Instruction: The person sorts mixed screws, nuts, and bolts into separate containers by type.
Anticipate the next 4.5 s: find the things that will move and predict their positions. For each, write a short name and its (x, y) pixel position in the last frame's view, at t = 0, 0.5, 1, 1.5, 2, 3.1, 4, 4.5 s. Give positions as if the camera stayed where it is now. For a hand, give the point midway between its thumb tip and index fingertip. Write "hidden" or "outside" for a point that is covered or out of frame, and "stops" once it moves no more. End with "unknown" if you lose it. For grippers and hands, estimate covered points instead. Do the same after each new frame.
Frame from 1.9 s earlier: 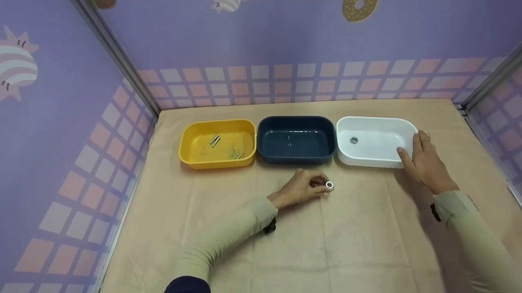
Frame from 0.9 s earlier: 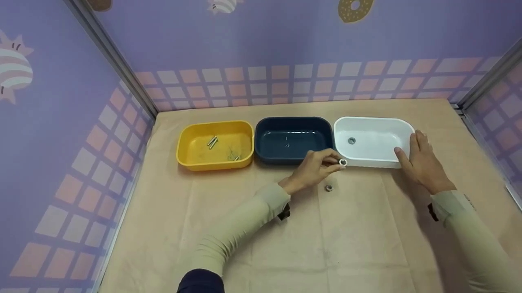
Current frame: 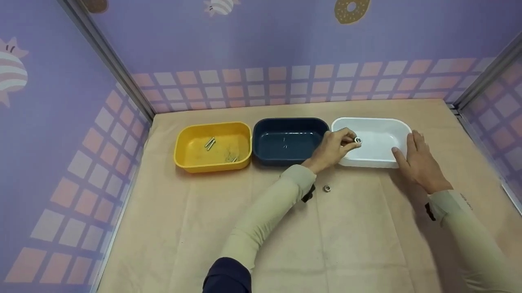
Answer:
silver hex nut: (358, 141) (367, 135) (365, 133) (346, 149) stops
left hand: (356, 140) (364, 134) (364, 129) (357, 127) (356, 131) (344, 146) (339, 167) (328, 178)

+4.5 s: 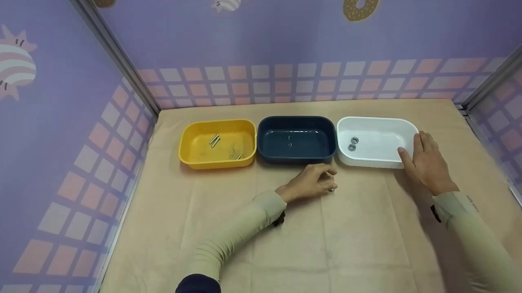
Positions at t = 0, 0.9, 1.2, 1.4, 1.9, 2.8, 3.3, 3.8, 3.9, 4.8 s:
small silver hex nut: (332, 189) (332, 187) (331, 187) (331, 186) (332, 184) (350, 175) (359, 165) (368, 153) (370, 150) (383, 126)
left hand: (333, 177) (330, 185) (330, 185) (330, 185) (332, 181) (348, 173) (359, 164) (368, 152) (370, 149) (383, 125)

